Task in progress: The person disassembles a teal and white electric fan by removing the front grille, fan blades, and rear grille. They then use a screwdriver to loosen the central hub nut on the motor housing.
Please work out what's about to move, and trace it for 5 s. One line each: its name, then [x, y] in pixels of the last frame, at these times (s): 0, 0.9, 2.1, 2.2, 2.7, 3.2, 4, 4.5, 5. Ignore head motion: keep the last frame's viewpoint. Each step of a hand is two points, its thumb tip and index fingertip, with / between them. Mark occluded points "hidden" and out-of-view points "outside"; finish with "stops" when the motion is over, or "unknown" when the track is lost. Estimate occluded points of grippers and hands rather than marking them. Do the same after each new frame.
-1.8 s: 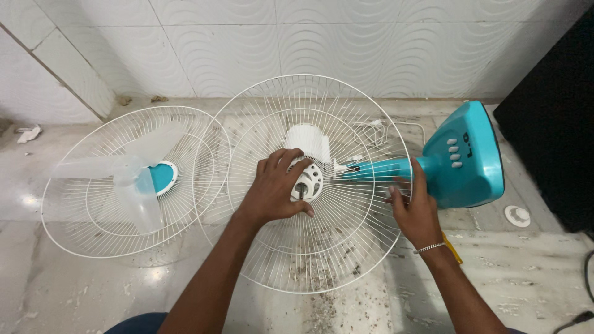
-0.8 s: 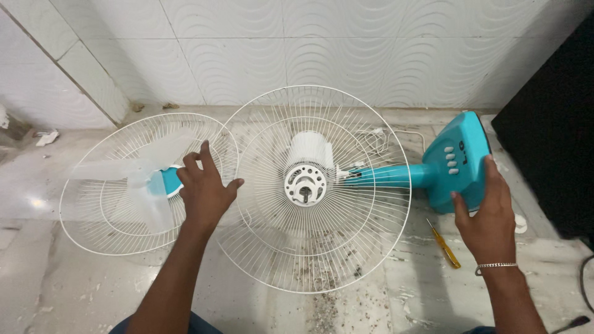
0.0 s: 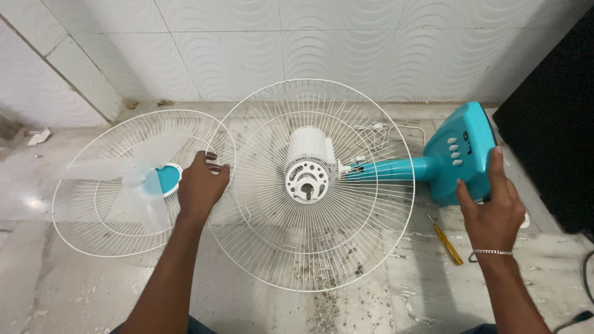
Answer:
white plastic ring nut: [307, 187] [307, 187] [307, 187] [307, 187] [307, 187] [315, 274] [340, 233] [463, 166] [547, 193]
left hand: [226, 167]/[213, 160] [227, 159]/[217, 154] [224, 158]/[215, 152] [229, 158]/[210, 148] [263, 175]/[237, 144] [303, 199]/[285, 157] [311, 205]/[298, 160] [317, 209]/[313, 167] [317, 211]/[311, 171]
right hand: [459, 184]/[499, 148] [457, 184]/[498, 148] [451, 182]/[495, 146] [450, 184]/[498, 151] [349, 226]/[352, 196] [318, 288]/[313, 269] [336, 248]/[336, 221] [457, 177]/[476, 161] [533, 198]/[565, 195]

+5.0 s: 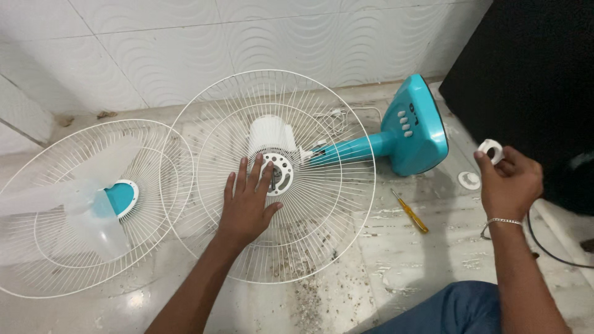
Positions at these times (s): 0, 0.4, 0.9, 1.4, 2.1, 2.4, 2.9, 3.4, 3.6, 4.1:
teal fan body with white motor: [360, 148] [360, 148] [360, 148] [361, 146] [350, 124] [351, 126] [349, 131] stops
white plastic ring nut: [490, 152] [454, 185] [443, 190] stops
left hand: [281, 204]/[269, 164] [282, 204]/[271, 164] [280, 204]/[268, 164] [280, 204]/[268, 164] [285, 200]/[270, 163] [285, 200]/[269, 163] [273, 192]/[251, 155] [197, 161]/[154, 140] [186, 166]/[181, 168] [184, 178]/[186, 177]
right hand: [478, 159]/[505, 152] [446, 192]/[462, 180] [464, 159]/[471, 156] [413, 152]/[438, 140] [411, 117]/[423, 96] [410, 129]/[427, 112] [370, 187]/[391, 168] [366, 195]/[369, 183] stops

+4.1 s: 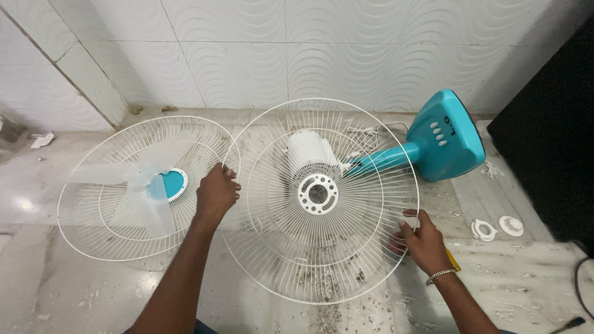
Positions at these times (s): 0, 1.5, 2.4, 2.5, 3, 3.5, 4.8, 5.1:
white wire rear grille: [318, 194] [340, 169] [339, 172] [337, 170] [335, 170] [337, 171] [335, 177] [334, 176]
translucent three-blade propeller: [141, 177] [141, 177] [137, 170] [134, 163] [191, 100] [316, 130] [330, 170] [330, 170]
left hand: [232, 179]/[234, 177] [194, 186]/[160, 169] [169, 199]/[115, 199] [169, 193]/[117, 192] [223, 169]/[182, 146] [307, 202]/[274, 153] [251, 164]/[220, 139] [250, 171]/[228, 158]
right hand: [401, 222]/[402, 214] [425, 223]/[435, 189] [421, 220]/[433, 190] [419, 219]/[432, 189] [416, 215]/[429, 188] [417, 215]/[427, 186] [414, 212]/[420, 190] [419, 205]/[419, 190]

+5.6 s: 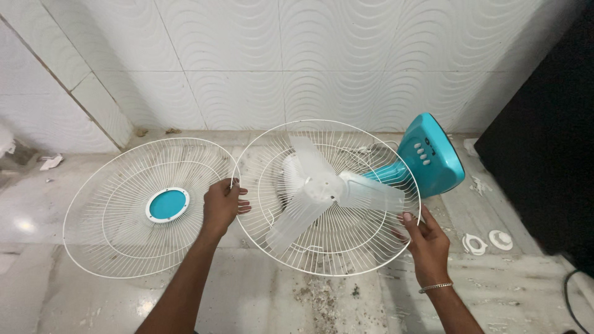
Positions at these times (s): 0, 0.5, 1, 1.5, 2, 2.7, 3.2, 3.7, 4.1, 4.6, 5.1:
white wire rear grille: [326, 194] [273, 170] [183, 187] [153, 197] [148, 204] [156, 200] stops
translucent three-blade propeller: [323, 187] [323, 187] [323, 187] [323, 187] [323, 187] [323, 187] [323, 187] [323, 187] [155, 194] [154, 194] [168, 194]
left hand: [237, 184]/[240, 181] [173, 180]/[178, 177] [90, 236]/[91, 230] [65, 252]/[68, 248] [56, 237]/[62, 238] [67, 243]/[51, 238] [83, 228]/[70, 219] [164, 200]/[147, 181] [163, 229]/[130, 204] [160, 230]/[121, 210] [201, 184]/[173, 168]
right hand: [406, 218]/[418, 203] [369, 180]/[372, 163] [270, 158]/[280, 140] [234, 188]/[249, 165] [233, 206]/[240, 184] [230, 212]/[247, 185] [227, 218]/[239, 193] [299, 212]/[306, 183] [378, 222]/[384, 207] [385, 221]/[389, 207] [404, 221]/[407, 209]

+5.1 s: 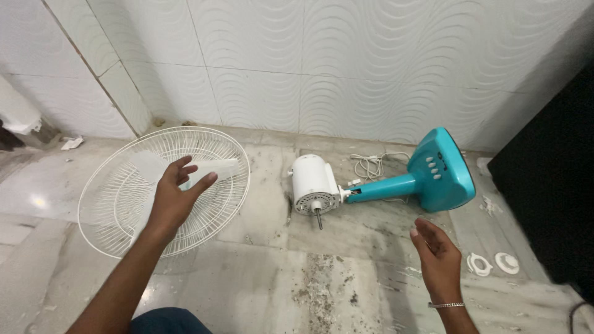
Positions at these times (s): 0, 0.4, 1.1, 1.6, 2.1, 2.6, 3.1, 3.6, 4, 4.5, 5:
teal fan body with white motor: [386, 188] [386, 188] [386, 188] [393, 187] [374, 191] [367, 200] [369, 200] [371, 198] [381, 201] [380, 198] [379, 196]
left hand: [215, 178]/[189, 160] [281, 189]/[261, 172] [326, 211]/[313, 177] [340, 202]/[332, 175] [322, 214]/[311, 186] [299, 229]/[283, 196] [308, 258]/[307, 204] [303, 230]/[307, 201] [317, 214]/[305, 189] [322, 216]/[302, 171] [311, 223]/[299, 175]
right hand: [415, 234]/[419, 222] [418, 237]/[423, 223] [441, 224]/[447, 214] [445, 215]/[485, 198] [415, 220]/[459, 193] [431, 237]/[457, 219] [426, 241]/[440, 223] [419, 223]/[445, 202] [432, 223]/[460, 211] stops

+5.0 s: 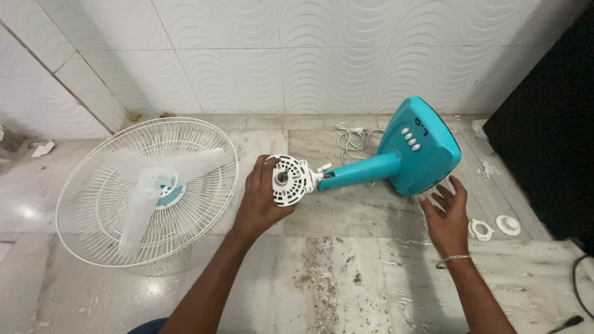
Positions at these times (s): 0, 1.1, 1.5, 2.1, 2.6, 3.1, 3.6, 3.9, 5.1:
yellow screwdriver: [445, 244] [445, 244] [451, 252] [447, 212] [454, 209] [476, 201] [457, 193] [457, 189] [490, 186]
left hand: [294, 207]/[276, 158] [307, 207]/[269, 155] [303, 214]/[272, 158] [305, 210]/[274, 158] [303, 210]/[274, 158] [305, 212]/[272, 154] [304, 208]/[270, 156] [304, 208]/[272, 156] [301, 213]/[271, 159]
right hand: [419, 198]/[452, 179] [450, 194]/[454, 188] [432, 234]/[443, 232] [435, 208]/[443, 199] [452, 197]/[439, 189] [453, 199]/[462, 194] [436, 191]/[435, 195] [443, 188]/[437, 185] [479, 183]/[477, 180]

